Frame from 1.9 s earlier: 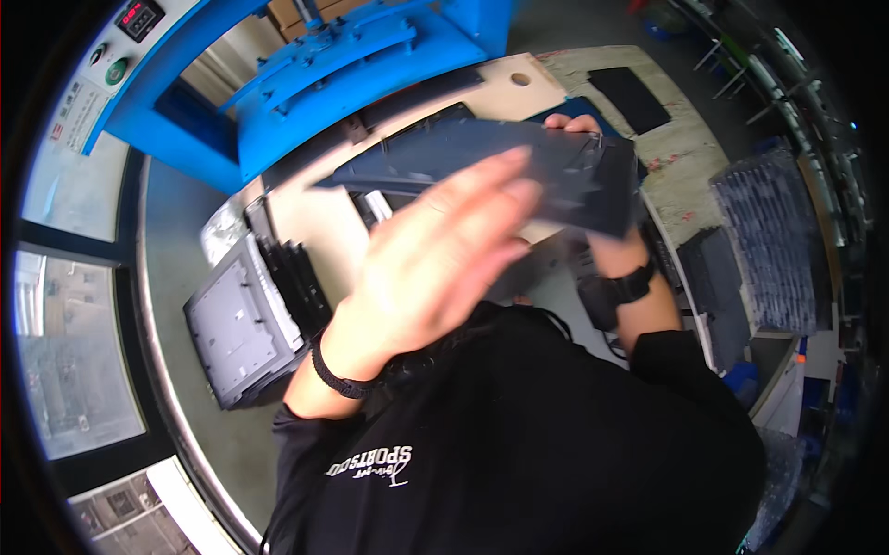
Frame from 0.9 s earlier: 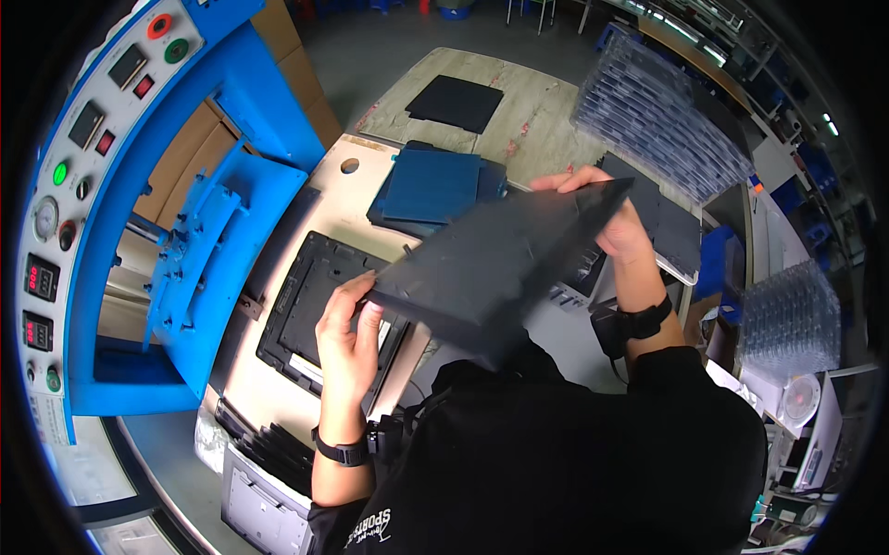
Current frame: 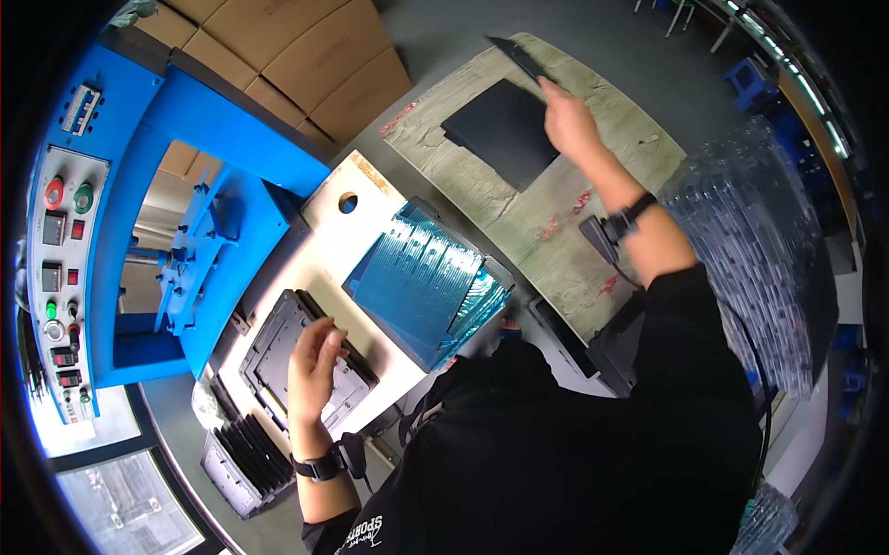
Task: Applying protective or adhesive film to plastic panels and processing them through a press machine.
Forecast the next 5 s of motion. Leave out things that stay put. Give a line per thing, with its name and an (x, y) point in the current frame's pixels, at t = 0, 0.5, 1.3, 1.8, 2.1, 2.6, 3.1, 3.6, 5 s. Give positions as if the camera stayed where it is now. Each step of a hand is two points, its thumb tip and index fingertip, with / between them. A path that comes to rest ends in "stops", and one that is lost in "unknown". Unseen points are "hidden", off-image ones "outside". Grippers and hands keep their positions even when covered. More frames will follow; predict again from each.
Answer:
dark grey plastic panel: (525, 64) (509, 127) (504, 133) stops
thin grey ribbed sheet: (417, 282) (417, 282) (408, 284) (287, 470) (364, 481) (490, 524) (504, 546) (484, 538) (478, 535)
small blue backing film: (417, 282) (417, 282) (408, 284) (287, 470) (364, 481) (490, 524) (504, 546) (479, 542) (471, 545)
left hand: (337, 335)/(334, 321) (332, 432)/(333, 426) (286, 404)/(292, 398) (259, 405)/(258, 393) (313, 411)/(311, 406) (464, 434)/(457, 433) (497, 475)/(494, 477) (455, 469)/(478, 471) (444, 485)/(464, 484)
right hand: (549, 100)/(542, 75) (479, 145)/(479, 125) (462, 236)/(473, 216) (326, 390)/(323, 381) (385, 404)/(394, 388) (500, 455)/(499, 435) (514, 453)/(514, 444) (502, 453)/(510, 447) (534, 518)/(520, 516)

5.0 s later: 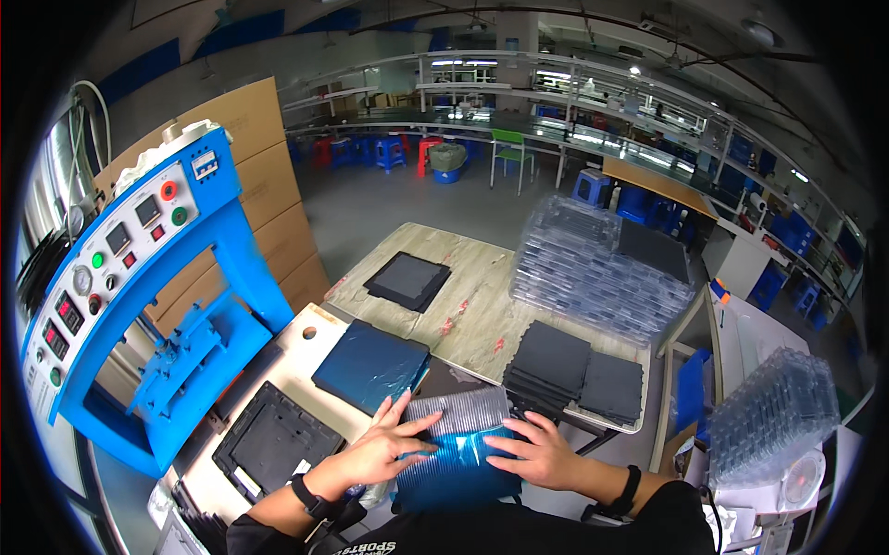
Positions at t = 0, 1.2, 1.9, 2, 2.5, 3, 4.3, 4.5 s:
thin grey ribbed sheet: (457, 444) (301, 550) outside (234, 552) (211, 538) (234, 417) (255, 448) (254, 446)
small blue backing film: (458, 468) (337, 522) (409, 415) (449, 425) hidden hidden hidden hidden
left hand: (419, 463)/(435, 452) (289, 478)/(317, 461) (212, 511)/(234, 485) (189, 507)/(211, 480) (128, 427)/(152, 407) (188, 438)/(192, 424) (265, 480)/(250, 473) (253, 481)/(253, 486)
right hand: (514, 463)/(498, 460) (326, 530)/(319, 531) (429, 407)/(421, 399) (469, 425)/(463, 416) (372, 477)/(375, 479) (314, 444)/(302, 451) (318, 446)/(308, 440) (322, 444)/(313, 440)

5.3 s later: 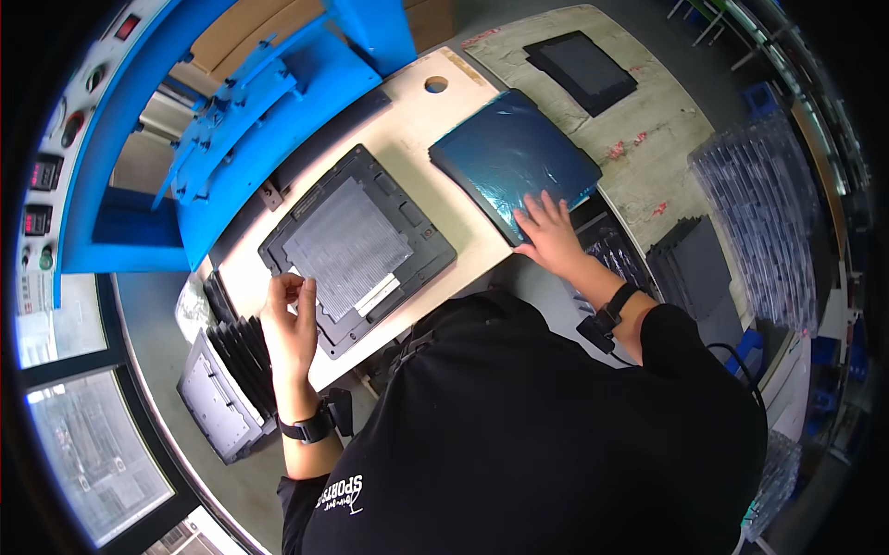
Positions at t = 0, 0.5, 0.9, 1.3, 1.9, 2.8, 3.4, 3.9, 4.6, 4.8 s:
dark grey plastic panel: (515, 161) (515, 161) (517, 152) (503, 165) (444, 128) (407, 154) (400, 162) (387, 171) (388, 180) (417, 206)
large blue protective film: hidden hidden hidden hidden hidden (415, 155) (407, 162) (396, 170) (392, 181) (421, 207)
left hand: (313, 281)/(303, 285) (386, 265)/(376, 266) (398, 278)/(392, 281) (435, 175)/(449, 173) (385, 171)/(394, 151) (360, 238)/(359, 208) (352, 265)/(356, 263) (349, 284)/(345, 267) (337, 270)/(332, 255) (362, 281)/(356, 295)
right hand: (518, 248)/(518, 211) (519, 252)/(518, 219) (524, 233)/(523, 205) (538, 152)/(540, 139) (553, 126)/(531, 135) (495, 66)/(502, 62) (512, 66)/(526, 50) (493, 61)/(501, 50) (482, 103)/(502, 72) (386, 102)/(375, 43)

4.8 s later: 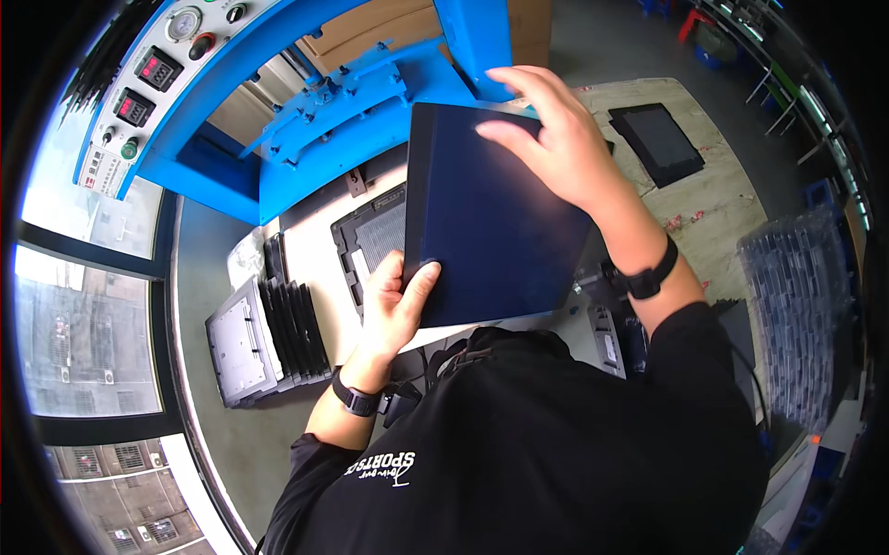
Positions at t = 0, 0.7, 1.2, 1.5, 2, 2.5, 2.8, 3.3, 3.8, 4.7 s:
dark grey plastic panel: (493, 222) (458, 273) (462, 288) (457, 287) (455, 289) (451, 287) (467, 281) (287, 193) (259, 223) (389, 235)
large blue protective film: (497, 222) (463, 272) (466, 287) (462, 287) (460, 288) (456, 289) (472, 298) (579, 336) (491, 330) hidden
left hand: (430, 269)/(420, 280) (388, 212)/(386, 227) (394, 207)/(394, 211) (359, 199)/(371, 208) (378, 198)/(364, 216) (413, 243)/(416, 220) (418, 275)/(428, 253) (201, 230)/(215, 215) (183, 266)/(180, 249) (389, 259)/(397, 225)
right hand: (495, 125)/(498, 76) (409, 185)/(412, 182) (411, 189)/(399, 174) (409, 194)/(401, 178) (397, 199)/(384, 188) (394, 199)/(393, 190) (419, 211)/(428, 202) (609, 342)/(603, 336) (493, 299)/(495, 292) (464, 285)/(458, 232)

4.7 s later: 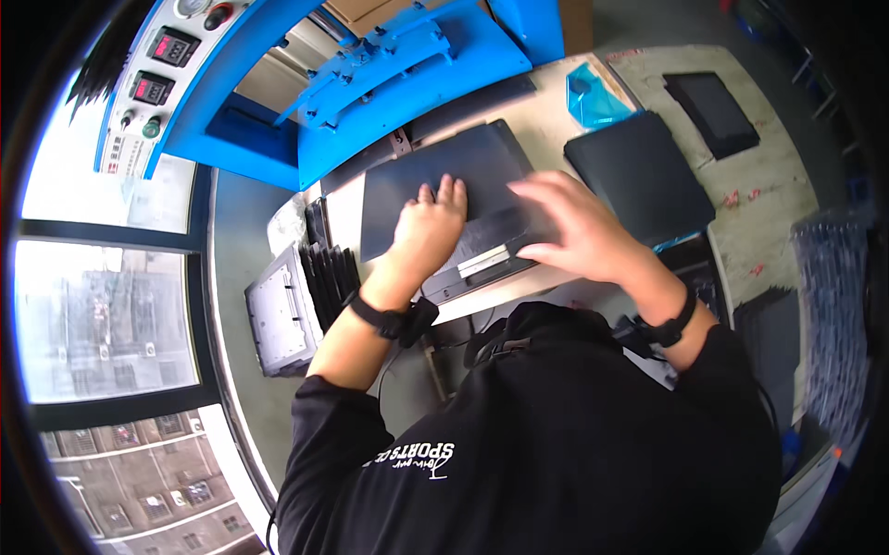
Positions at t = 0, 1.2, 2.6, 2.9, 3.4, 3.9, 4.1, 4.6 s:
dark grey plastic panel: (444, 191) (465, 211) (482, 216) (392, 233) (270, 233) (270, 313) (275, 313) (276, 300)
left hand: (444, 216)/(453, 180) (468, 284)/(468, 238) (443, 230)/(440, 219) (356, 297)/(404, 257) (285, 334)/(225, 348) (268, 359)/(274, 360) (273, 358)/(283, 364) (347, 299)/(357, 306)
right hand: (526, 247)/(521, 189) (522, 266)/(495, 227) (451, 186)/(459, 163) (393, 189)/(367, 170) (326, 169)/(323, 169) (296, 255)/(297, 255) (300, 270)/(312, 255) (497, 280)/(504, 281)

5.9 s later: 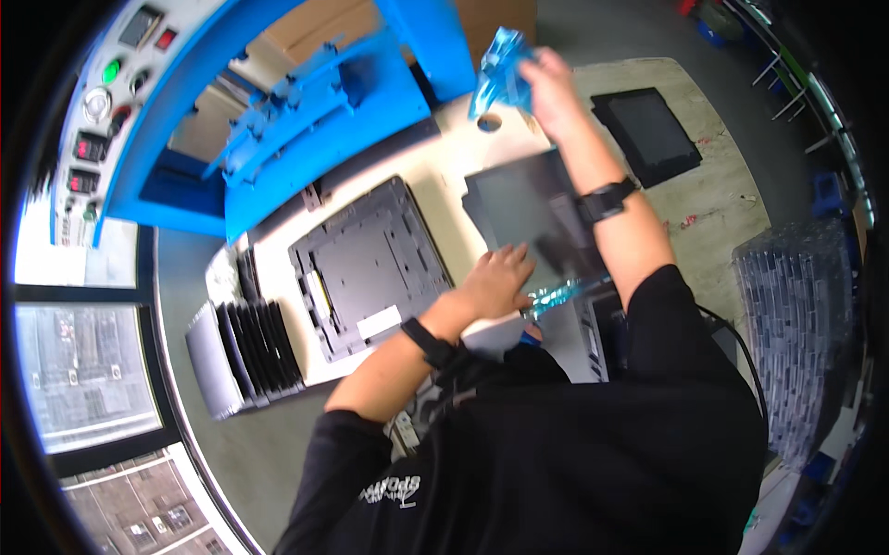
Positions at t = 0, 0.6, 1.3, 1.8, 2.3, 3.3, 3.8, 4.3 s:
crumpled blue film: (501, 75) (480, 349) hidden hidden hidden hidden hidden hidden
left hand: (528, 301)/(532, 259) (329, 300)/(340, 290) (475, 409)/(476, 407) (516, 525)/(527, 525) outside outside outside outside
right hand: (516, 62)/(514, 58) (487, 352)/(484, 351) (489, 454)/(491, 454) (427, 543)/outside outside outside outside outside

